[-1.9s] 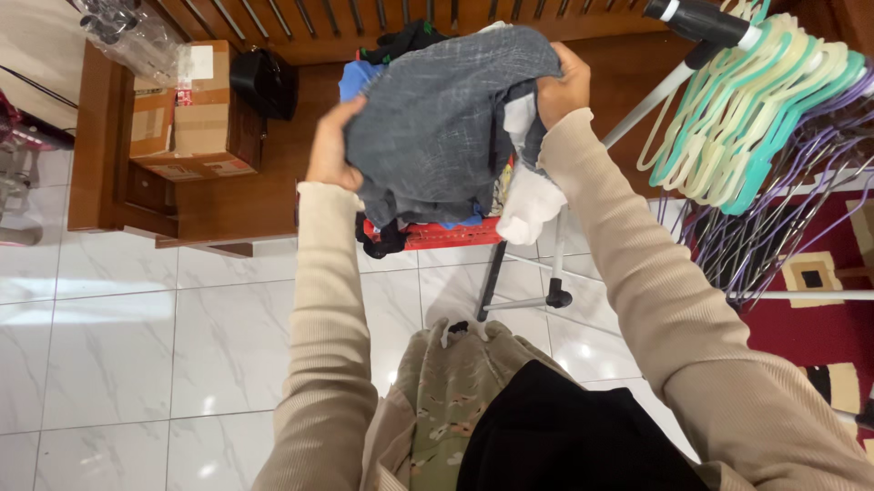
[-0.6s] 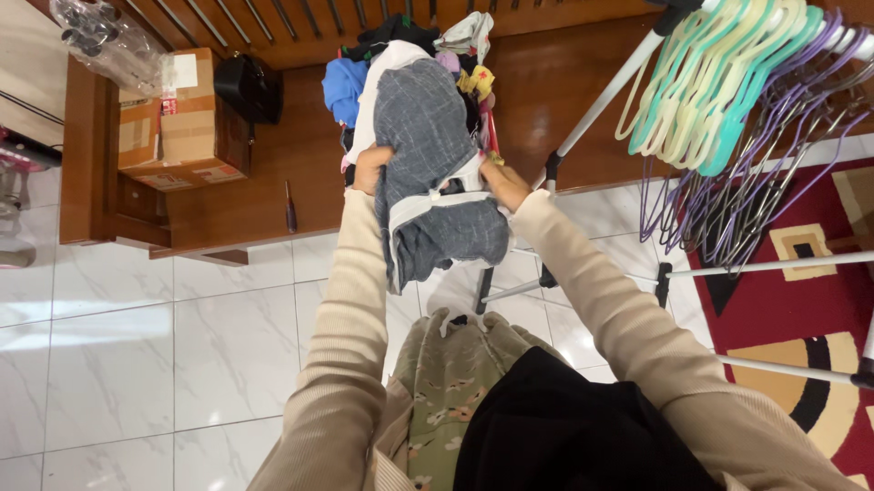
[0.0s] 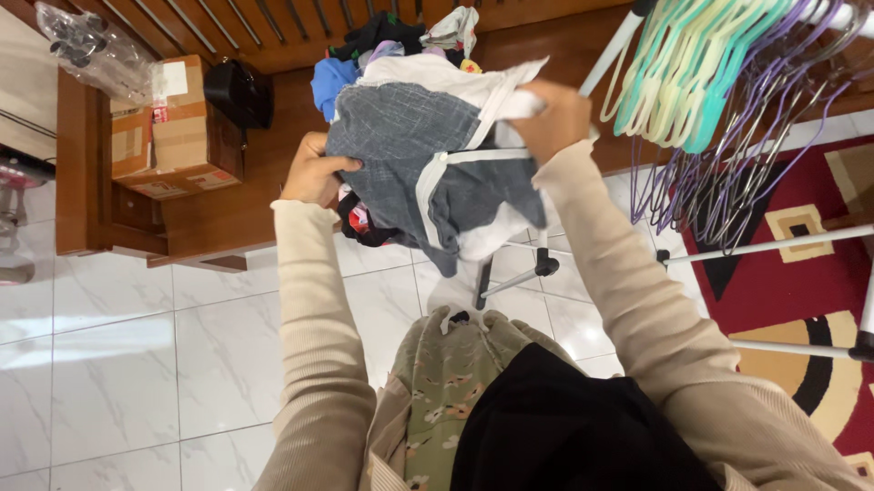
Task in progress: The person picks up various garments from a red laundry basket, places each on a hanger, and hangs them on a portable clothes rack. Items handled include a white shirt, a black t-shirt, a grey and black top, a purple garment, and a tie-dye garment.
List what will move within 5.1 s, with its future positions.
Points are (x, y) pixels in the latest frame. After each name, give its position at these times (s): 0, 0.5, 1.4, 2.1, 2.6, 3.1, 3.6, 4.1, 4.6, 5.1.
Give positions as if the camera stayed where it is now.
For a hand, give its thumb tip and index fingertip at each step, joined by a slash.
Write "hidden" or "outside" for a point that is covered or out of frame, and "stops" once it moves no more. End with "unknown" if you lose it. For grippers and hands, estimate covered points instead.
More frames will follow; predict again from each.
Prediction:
grey and white collared shirt: (434, 157) (459, 169) (477, 177) (483, 175) (478, 174) (424, 270) (458, 278) (576, 253) (622, 247) (610, 244)
left hand: (355, 168)/(360, 154) (430, 121)/(382, 45) (458, 141)/(452, 88) (496, 122)/(483, 109) (480, 93)/(473, 74) (441, 244)/(442, 217) (483, 230)/(486, 210) (584, 170)/(579, 162) (643, 173)/(646, 173) (650, 175)/(653, 178)
right hand: (504, 110)/(515, 88) (502, 103)/(478, 83) (497, 101)/(500, 83) (502, 114)/(523, 89) (536, 134)/(543, 118) (439, 216)/(416, 191) (497, 239)/(481, 227) (643, 211)/(629, 203) (701, 227)/(695, 212) (705, 198)/(692, 160)

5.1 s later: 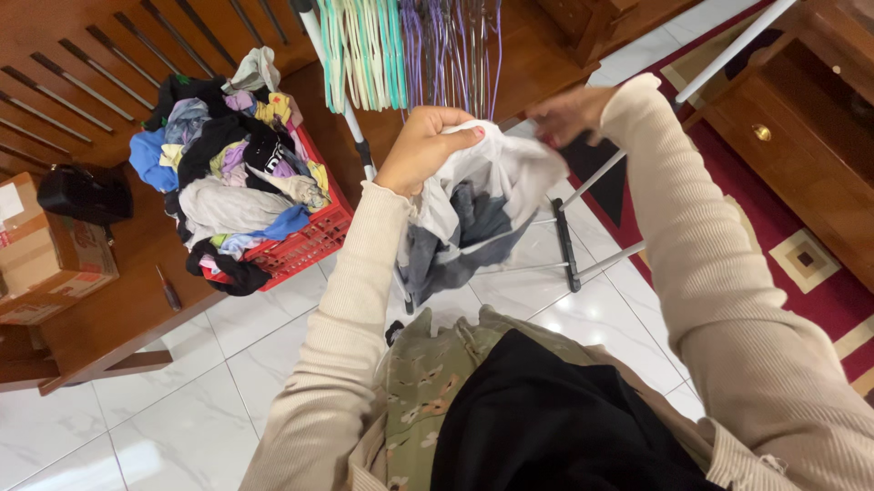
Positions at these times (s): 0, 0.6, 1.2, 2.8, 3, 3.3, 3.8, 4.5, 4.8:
grey and white collared shirt: (478, 205) (468, 210) (505, 217) (539, 173) (543, 159) (537, 157) (564, 165) (579, 158) (583, 173)
purple wire hanger: (497, 61) (512, 51) (614, 84) (709, 67) (668, 71) (632, 92) (658, 85) (680, 88) (649, 90)
left hand: (480, 133)/(487, 135) (478, 133)/(483, 134) (532, 152)/(534, 153) (578, 76)/(582, 72) (591, 63)/(598, 58) (556, 70)/(569, 51) (509, 74)/(511, 53) (539, 57)/(537, 40) (575, 72)/(584, 63)
right hand: (550, 138)/(531, 112) (510, 63)/(508, 54) (608, 67)/(609, 56) outside/(814, 41) (733, 24)/(725, 59) (664, 54)/(673, 79) (704, 41)/(706, 49) (705, 63)/(708, 60) (659, 58)/(666, 68)

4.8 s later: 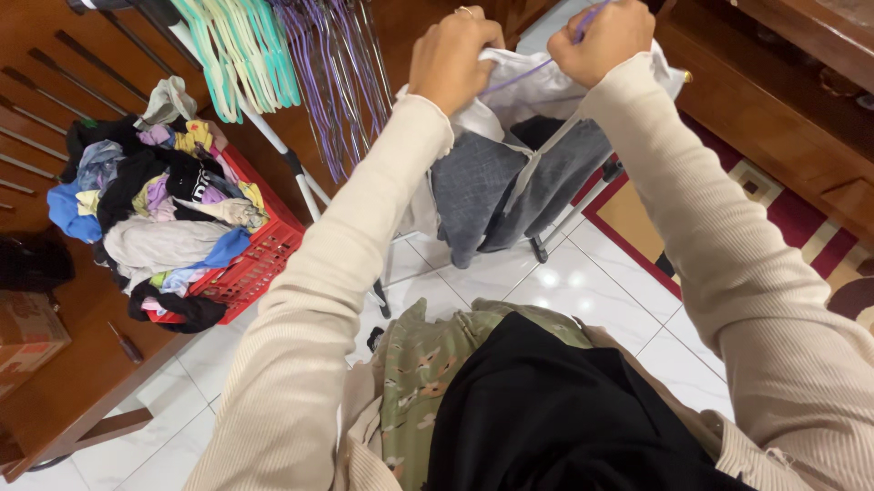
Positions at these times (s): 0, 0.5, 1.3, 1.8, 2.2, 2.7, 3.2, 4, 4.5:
grey and white collared shirt: (519, 157) (515, 166) (524, 163) (530, 163) (540, 158) (532, 149) (530, 149) (531, 137) (538, 130)
purple wire hanger: (553, 68) (543, 71) (574, 67) (580, 71) (583, 63) (567, 53) (568, 50) (577, 39) (594, 24)
left hand: (488, 61)/(494, 51) (490, 70)/(491, 59) (450, 48)/(452, 65) (474, 100)/(475, 91) (479, 79)/(493, 67) (461, 65)/(473, 52) (455, 70)/(473, 55) (459, 44)/(472, 29) (486, 56)/(494, 15)
right hand: (567, 34)/(576, 43) (532, 28)/(572, 52) (573, 31)/(597, 43) (574, 31)/(609, 46) (594, 32)/(597, 39) (636, 51)/(643, 57) (639, 51)/(648, 49) (620, 54)/(618, 46) (636, 39)/(634, 33)

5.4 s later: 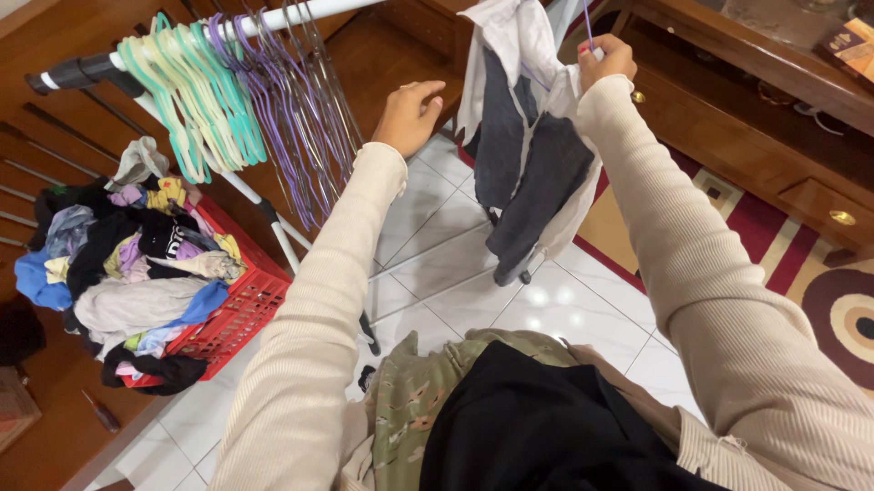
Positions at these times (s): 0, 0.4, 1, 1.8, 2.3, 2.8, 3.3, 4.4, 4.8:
purple wire hanger: (567, 34) (558, 44) (563, 39) (532, 49) (532, 49) (532, 49) hidden hidden hidden
left hand: (438, 101)/(442, 83) (426, 107)/(430, 91) (425, 112)/(428, 99) (391, 111)/(367, 61) (333, 111)/(299, 61) (215, 157)/(166, 129) (156, 279)/(104, 266) (269, 304)/(253, 287) (267, 295)/(248, 285)
right hand: (584, 55)/(583, 54) (574, 81)/(577, 78) (591, 101)/(584, 87) (452, 84)/(449, 43) (350, 99)/(331, 48) (225, 152)/(195, 112) (213, 242)/(154, 227) (274, 246)/(266, 238) (259, 230)/(259, 229)

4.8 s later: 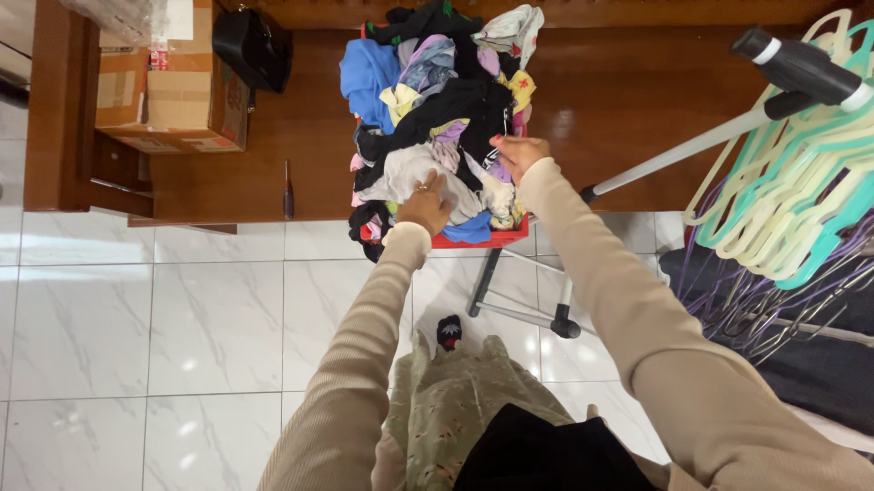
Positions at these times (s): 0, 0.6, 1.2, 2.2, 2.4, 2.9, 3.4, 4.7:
black t-shirt with white print: (481, 125) (493, 124) (485, 125) (480, 151) (458, 139) (496, 178) (556, 153) (717, 263)
left hand: (449, 202)/(441, 174) (498, 147)/(474, 114) (450, 89)/(455, 81) (333, 20)/(365, 37) outside outside (462, 16)/(417, 43) (578, 18)/outside
right hand: (499, 142)/(498, 138) (515, 117)/(509, 111) (543, 96)/(524, 89) (601, 91)/(598, 82) (606, 78)/(607, 68) (447, 147)/(487, 78) (590, 54)/(583, 21) unknown

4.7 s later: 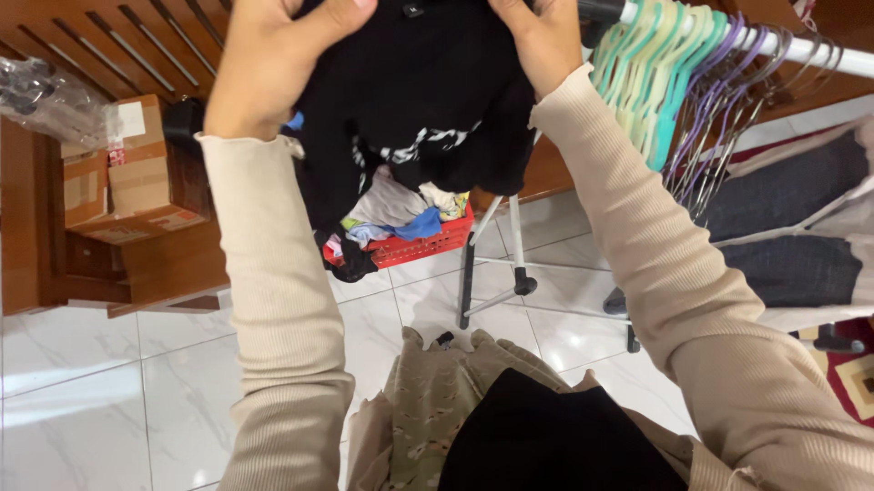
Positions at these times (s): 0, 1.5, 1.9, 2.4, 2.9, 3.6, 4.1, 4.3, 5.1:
black t-shirt with white print: (417, 95) (539, 254) (564, 248) (542, 241) (545, 241) (553, 235) (561, 214) (558, 201) (562, 180)
purple wire hanger: hidden hidden hidden hidden (649, 105) (697, 171) (822, 252) (849, 255) (853, 150)
left hand: (367, 9)/outside (608, 180)/(643, 183) (613, 179)/(629, 186) (601, 175)/(608, 184) (605, 175)/(612, 190) (620, 166)/(616, 179) (638, 120)/(644, 129) (640, 105)/(644, 110) (674, 95)/(661, 76)

